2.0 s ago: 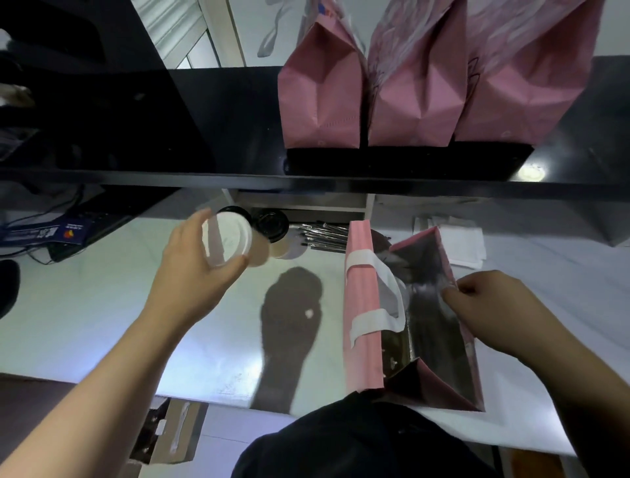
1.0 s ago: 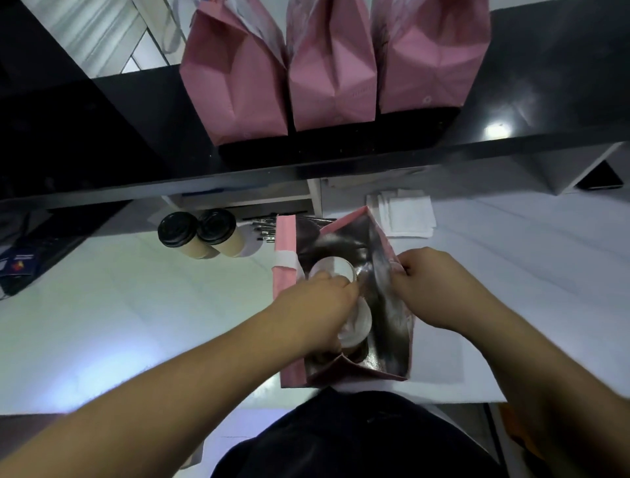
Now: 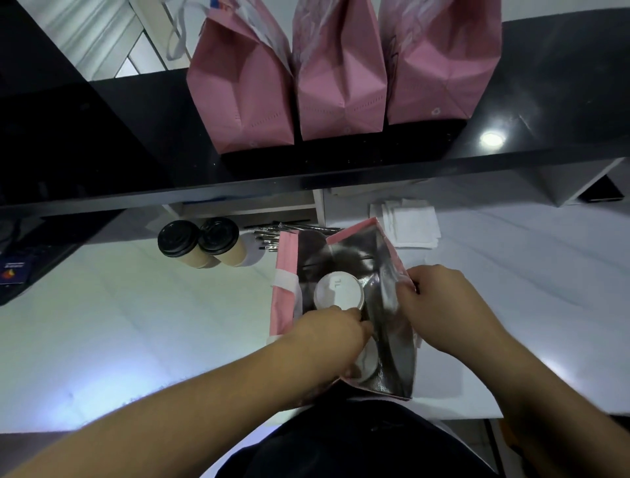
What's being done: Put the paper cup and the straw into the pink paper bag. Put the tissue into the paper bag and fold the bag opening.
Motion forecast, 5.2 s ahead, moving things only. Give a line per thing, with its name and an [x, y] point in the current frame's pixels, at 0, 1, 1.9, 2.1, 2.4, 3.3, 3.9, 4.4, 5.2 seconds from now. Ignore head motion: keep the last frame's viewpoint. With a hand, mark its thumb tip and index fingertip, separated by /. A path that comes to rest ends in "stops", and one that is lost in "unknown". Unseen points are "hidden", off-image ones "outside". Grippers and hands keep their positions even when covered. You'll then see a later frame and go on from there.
paper cup with white lid: [362, 361] [304, 305] stops
pink paper bag with white handles: [345, 310] [368, 306] [367, 306] [362, 303] [358, 300] [364, 311] [358, 306] [337, 302] [334, 304]
wrapped straws: hidden [305, 252] [305, 266] [283, 264] [293, 255] [336, 335] stops
left hand: [344, 351]/[356, 328] [277, 257]/[289, 246] [283, 269]/[282, 276] [272, 275]/[274, 273] [287, 265]/[295, 252] [359, 260]/[362, 252] [316, 320]/[312, 311] [289, 244]/[297, 250] [288, 251]/[296, 239]
right hand: [406, 278]/[422, 305] [404, 264]/[423, 292] [402, 267]/[417, 295] [406, 265]/[421, 296] [409, 266]/[422, 295] [408, 271]/[421, 285] [392, 222]/[377, 206] [404, 258]/[404, 269] [429, 248]/[425, 258]

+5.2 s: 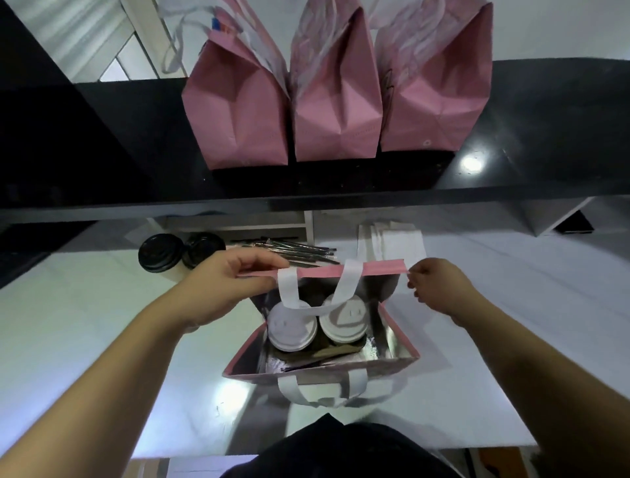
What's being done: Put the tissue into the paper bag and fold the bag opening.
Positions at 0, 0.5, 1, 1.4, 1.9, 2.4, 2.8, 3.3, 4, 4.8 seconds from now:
pink paper bag with white handles: [323, 330] [321, 311] [321, 309] [321, 315] [316, 319] [307, 324] [307, 325] [316, 330] [323, 343] [322, 329]
white tissue: hidden [393, 243] [394, 248] [418, 244] [355, 302] [302, 303] [309, 329] [312, 330] hidden hidden
left hand: [280, 279]/[288, 265] [267, 262]/[281, 258] [267, 261]/[280, 259] [264, 256]/[277, 253] [260, 239]/[278, 240] [261, 244]/[276, 245] [261, 254]/[273, 252] [240, 321]/[226, 289] [254, 342]/[278, 325] [257, 311]/[252, 265]
right hand: [417, 275]/[413, 284] [382, 254]/[398, 252] [412, 246]/[407, 259] [441, 235]/[432, 236] [372, 273]/[351, 274] [330, 315]/[317, 314] [317, 330]/[319, 332] [386, 336]/[394, 320] [379, 325]/[360, 316] [376, 307]/[384, 263]

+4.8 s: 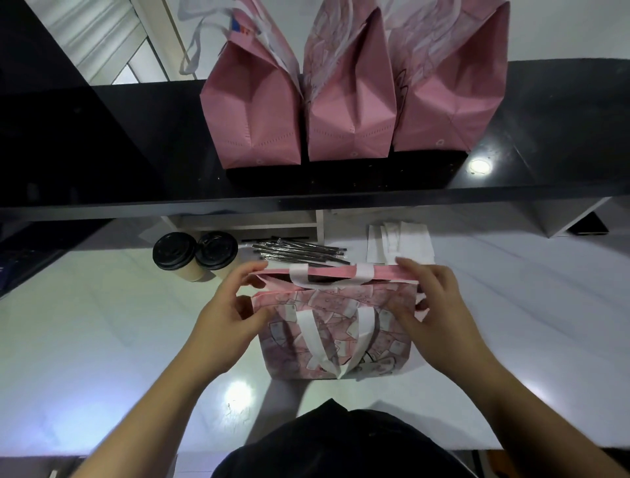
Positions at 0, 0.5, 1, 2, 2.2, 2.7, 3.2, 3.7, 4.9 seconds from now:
left hand: [272, 307]/[267, 262] [286, 282]/[295, 264] [310, 263]/[322, 251] [267, 306]/[278, 295] [262, 302]/[278, 295] [270, 300]/[290, 288] [315, 292]/[311, 295] [310, 297]/[311, 303] [282, 305]/[300, 278]
right hand: [391, 304]/[399, 261] [386, 298]/[382, 273] [384, 297]/[380, 271] [392, 295]/[385, 279] [394, 296]/[389, 287] [389, 291]/[384, 279] [358, 288]/[360, 292] [383, 297]/[379, 296] [378, 322]/[369, 275]

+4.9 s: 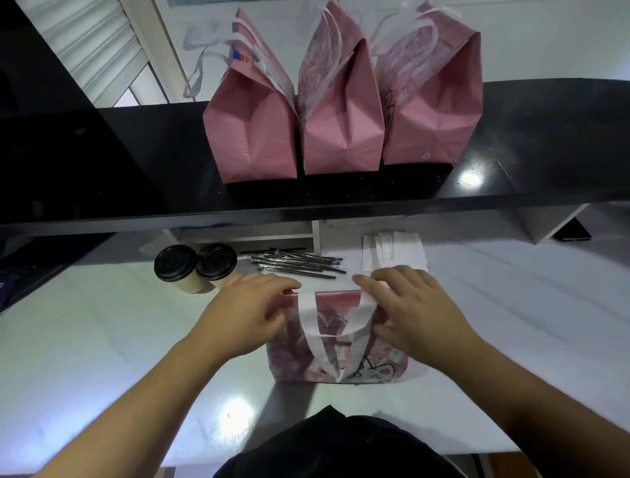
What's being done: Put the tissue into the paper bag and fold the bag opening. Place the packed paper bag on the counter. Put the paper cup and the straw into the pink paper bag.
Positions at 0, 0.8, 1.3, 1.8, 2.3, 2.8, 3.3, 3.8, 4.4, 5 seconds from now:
pink paper bag with white handles: [337, 335] [389, 335] [569, 215] [583, 99] [507, 97] [519, 92] [519, 86] stops
left hand: [281, 310]/[297, 285] [336, 263]/[330, 244] [616, 262]/[582, 184] outside/[613, 68] [557, 99]/[528, 67] [560, 115]/[533, 84] [513, 244]/[502, 198] outside/[618, 420] unknown
right hand: [373, 326]/[364, 280] [446, 276]/[454, 298] outside outside [584, 4]/[583, 19] [596, 10]/[602, 14] [578, 239]/[604, 199] outside unknown

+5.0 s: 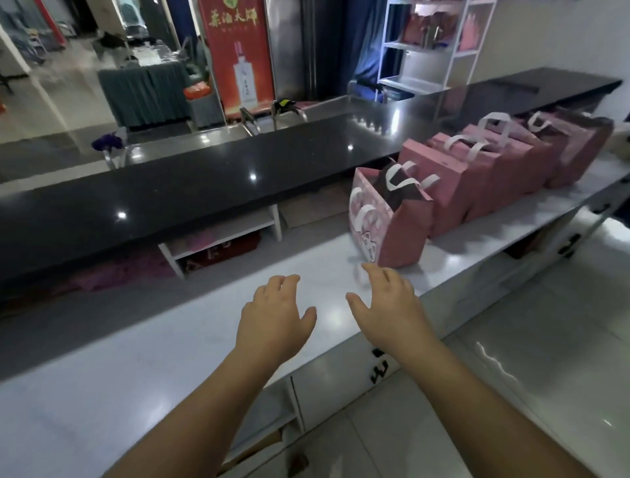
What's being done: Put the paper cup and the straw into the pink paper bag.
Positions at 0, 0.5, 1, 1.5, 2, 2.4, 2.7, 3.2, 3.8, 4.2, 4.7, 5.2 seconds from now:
pink paper bag with white handles: [389, 217] [389, 217] [390, 220] [375, 219] [278, 287] [155, 459] outside outside hidden hidden hidden hidden
left hand: [312, 302]/[295, 270] [370, 219]/[359, 205] [385, 189]/[371, 197] [346, 199]/[353, 201] [237, 297]/[250, 298] outside outside unknown
right hand: [351, 291]/[365, 262] [399, 213]/[417, 198] [408, 187]/[415, 171] [404, 178]/[403, 181] [293, 243]/[290, 243] [148, 398]/[143, 400] outside unknown

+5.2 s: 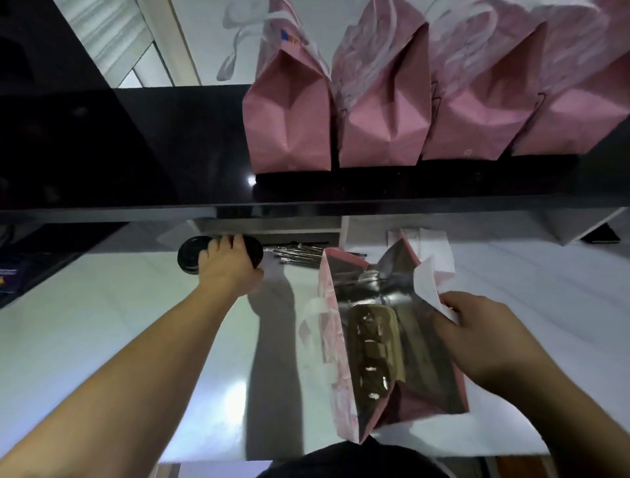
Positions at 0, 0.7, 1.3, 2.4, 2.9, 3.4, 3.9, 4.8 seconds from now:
pink paper bag with white handles: [386, 340] [398, 342] [405, 343] [395, 335] [392, 331] [386, 324] [394, 329] [404, 342]
paper cup with black lid: [246, 252] [342, 265] [395, 308] [385, 317] [372, 316] stops
paper cup with black lid: [193, 255] [193, 255] [193, 255] [193, 255] [217, 254] [207, 255] [289, 234] [390, 375]
left hand: [260, 270]/[238, 238] [358, 321]/[336, 223] [393, 326]/[394, 282] [371, 329]/[376, 285] [235, 250]/[227, 245] [214, 265]/[205, 241] [298, 273]/[290, 195] [376, 365]/[414, 348]
right hand: [425, 304]/[426, 318] [431, 300]/[450, 331] [449, 312]/[460, 333] [440, 299]/[448, 322] [425, 305]/[446, 325] [420, 310]/[441, 326] [434, 305]/[456, 323] [452, 310]/[476, 327]

